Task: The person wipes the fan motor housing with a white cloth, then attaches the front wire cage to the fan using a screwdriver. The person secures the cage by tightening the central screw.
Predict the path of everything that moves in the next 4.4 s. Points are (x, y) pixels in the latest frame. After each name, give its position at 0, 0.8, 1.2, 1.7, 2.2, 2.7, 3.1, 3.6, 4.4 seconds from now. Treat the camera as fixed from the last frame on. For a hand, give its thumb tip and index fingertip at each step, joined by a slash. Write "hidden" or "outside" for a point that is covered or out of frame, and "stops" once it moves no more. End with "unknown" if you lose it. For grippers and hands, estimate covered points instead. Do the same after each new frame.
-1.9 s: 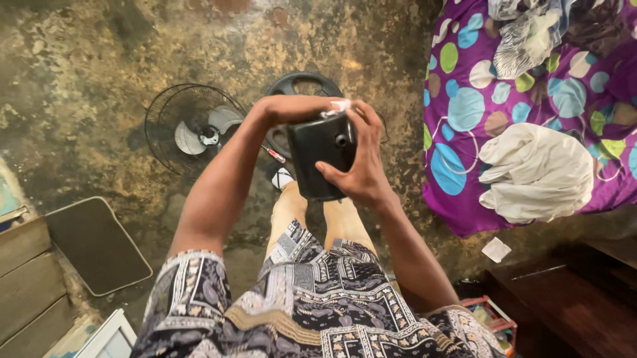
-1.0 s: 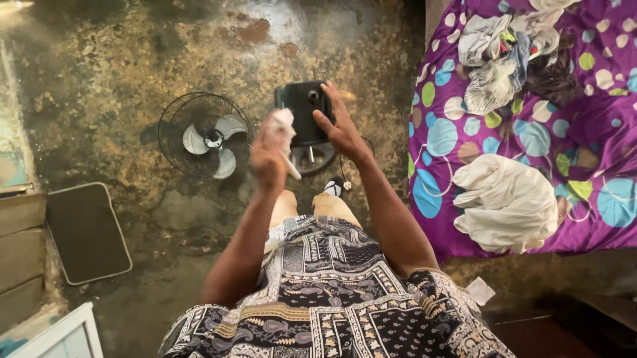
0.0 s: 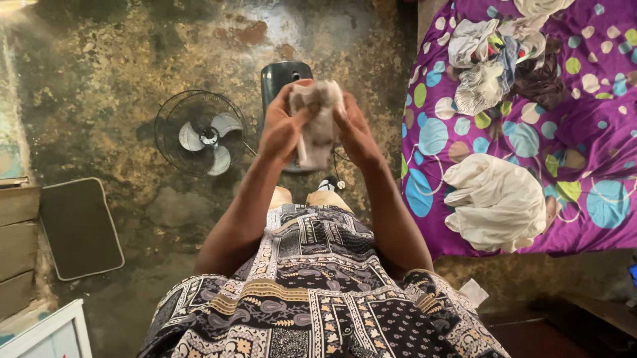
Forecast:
white cloth: (317, 119) (335, 109) (351, 136) (336, 106) (329, 83) (335, 113) (341, 115) (333, 144) (339, 197)
left hand: (313, 105)/(311, 82) (309, 116)/(283, 91) (315, 116)/(290, 92) (326, 111)/(302, 86) (327, 106)/(301, 84) (302, 98)/(279, 77) (308, 114)/(266, 80) (261, 118)/(246, 95) (244, 187)/(246, 185)
right hand: (338, 111)/(329, 106) (341, 112)/(330, 105) (350, 136)/(344, 129) (348, 107)/(346, 91) (349, 94)/(339, 80) (342, 126)/(335, 110) (336, 127)/(335, 113) (340, 146)/(343, 130) (344, 175)/(340, 174)

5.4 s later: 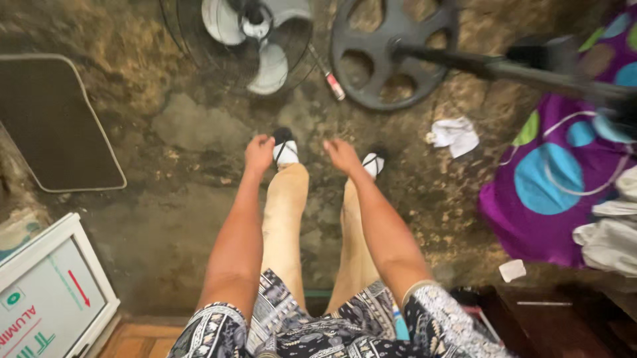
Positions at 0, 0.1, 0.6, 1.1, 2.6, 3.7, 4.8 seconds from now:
black wire fan cage: (239, 35) (239, 35) (245, 47) (243, 47) (233, 57) (246, 52) (188, 141)
red-handled screwdriver: (328, 78) (328, 78) (328, 78) hidden (331, 67) (337, 69) (392, 203)
left hand: (272, 137)/(264, 135) (265, 130)/(256, 129) (251, 85)/(254, 89) (220, 85)/(242, 82) (321, 54)/(317, 46) (258, 79)/(265, 82) (141, 225)/(159, 217)
right hand: (324, 142)/(328, 140) (320, 130)/(322, 129) (328, 75)/(327, 54) (319, 55)/(319, 42) (350, 57)/(338, 68) (332, 80)/(344, 80) (392, 202)/(388, 209)

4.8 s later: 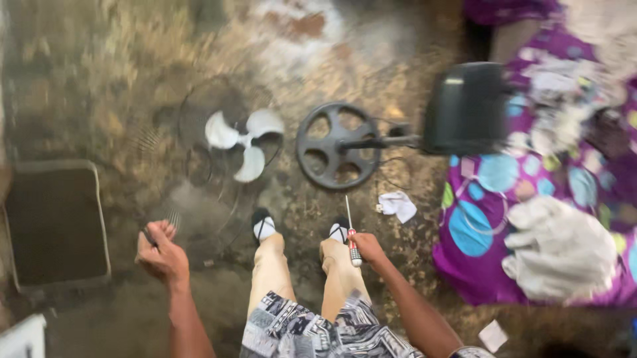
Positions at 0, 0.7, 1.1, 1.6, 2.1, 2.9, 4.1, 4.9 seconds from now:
black wire fan cage: (189, 184) (317, 202) (541, 112) (552, 60) (625, 10) outside hidden hidden
red-handled screwdriver: (351, 234) (417, 211) (442, 190) (442, 136) (430, 133) (432, 121) (346, 113) (428, 105)
left hand: (151, 225)/(163, 225) (221, 208)/(218, 198) (333, 60)/(327, 56) outside (374, 2)/outside (364, 16)/outside (350, 120)/(338, 120) (451, 113)/(443, 109)
right hand: (351, 232)/(349, 240) (419, 204)/(412, 214) (443, 190)/(433, 200) (435, 148)/(425, 149) (420, 140)/(415, 142) (427, 134)/(424, 141) (444, 108)/(434, 101) (453, 103)/(445, 110)

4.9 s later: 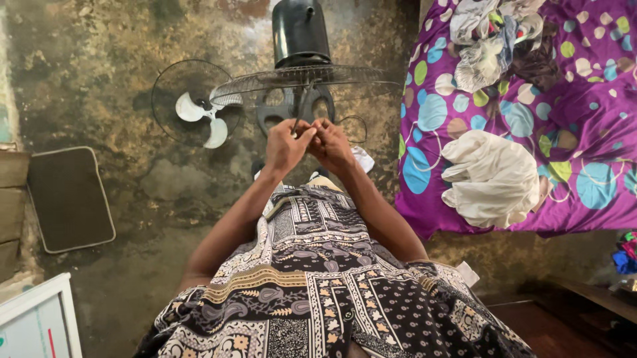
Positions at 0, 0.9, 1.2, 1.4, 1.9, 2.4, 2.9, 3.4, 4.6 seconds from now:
red-handled screwdriver: (296, 127) (283, 122) (278, 120) (274, 121) (278, 117) (297, 136) (298, 135) (298, 135) (282, 139)
left hand: (312, 129)/(308, 127) (298, 124)/(295, 122) (298, 126)/(295, 125) (297, 127)/(295, 126) (301, 118)/(297, 120) (296, 141)/(290, 145) (298, 141)/(293, 144) (297, 140)/(301, 146) (282, 148)/(291, 150)
right hand: (318, 122)/(316, 128) (306, 121)/(303, 128) (306, 125)/(308, 132) (305, 124)/(306, 132) (310, 116)/(307, 121) (331, 98)/(323, 97) (333, 100)/(325, 99) (331, 101)/(323, 99) (326, 77)/(322, 82)

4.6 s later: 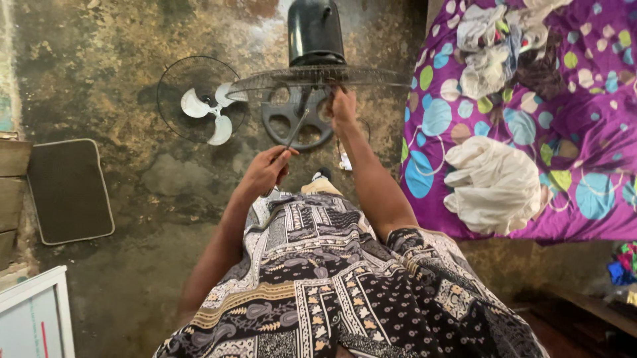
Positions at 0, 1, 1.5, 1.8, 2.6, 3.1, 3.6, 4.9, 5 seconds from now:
black wire fan cage: (320, 78) (326, 69) (330, 69) (332, 72) (333, 84) (339, 69) (343, 69) (338, 78) (338, 78)
red-handled screwdriver: (289, 144) (295, 116) (288, 95) (285, 90) (296, 75) (286, 100) (260, 106) (275, 65) (275, 65)
left hand: (288, 154)/(296, 156) (297, 124)/(306, 117) (292, 104)/(301, 96) (287, 99)/(297, 90) (299, 72)/(311, 63) (292, 102)/(302, 92) (264, 106)/(272, 87) (272, 50)/(287, 44) (270, 49)/(286, 44)
right hand: (335, 84)/(331, 90) (329, 74)/(335, 85) (332, 70)/(331, 72) (333, 64)/(332, 71) (340, 64)/(334, 77) (352, 63)/(339, 80) (364, 66)/(350, 82) (336, 59)/(336, 68) (336, 59)/(336, 68)

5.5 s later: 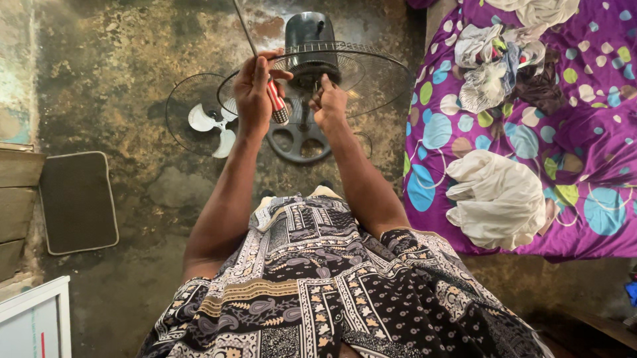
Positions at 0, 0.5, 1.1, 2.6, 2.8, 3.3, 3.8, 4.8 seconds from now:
black wire fan cage: (317, 79) (316, 77) (318, 78) (317, 79) (316, 79) (311, 77) (306, 78) (293, 81)
red-handled screwdriver: (265, 75) (272, 74) (275, 74) (289, 114) (290, 114) (294, 113) (292, 114) (295, 126)
left hand: (260, 61)/(274, 56) (269, 61)/(283, 56) (273, 60)/(286, 57) (290, 116)/(291, 103) (290, 118)/(290, 114) (297, 115)/(297, 119) (295, 115)/(295, 119) (293, 115)/(307, 119)
right hand: (326, 75)/(325, 85) (329, 75)/(327, 85) (324, 77)/(327, 88) (324, 79)/(324, 77) (323, 77)/(325, 81) (319, 74)/(319, 83) (315, 76)/(316, 84) (306, 76)/(305, 80)

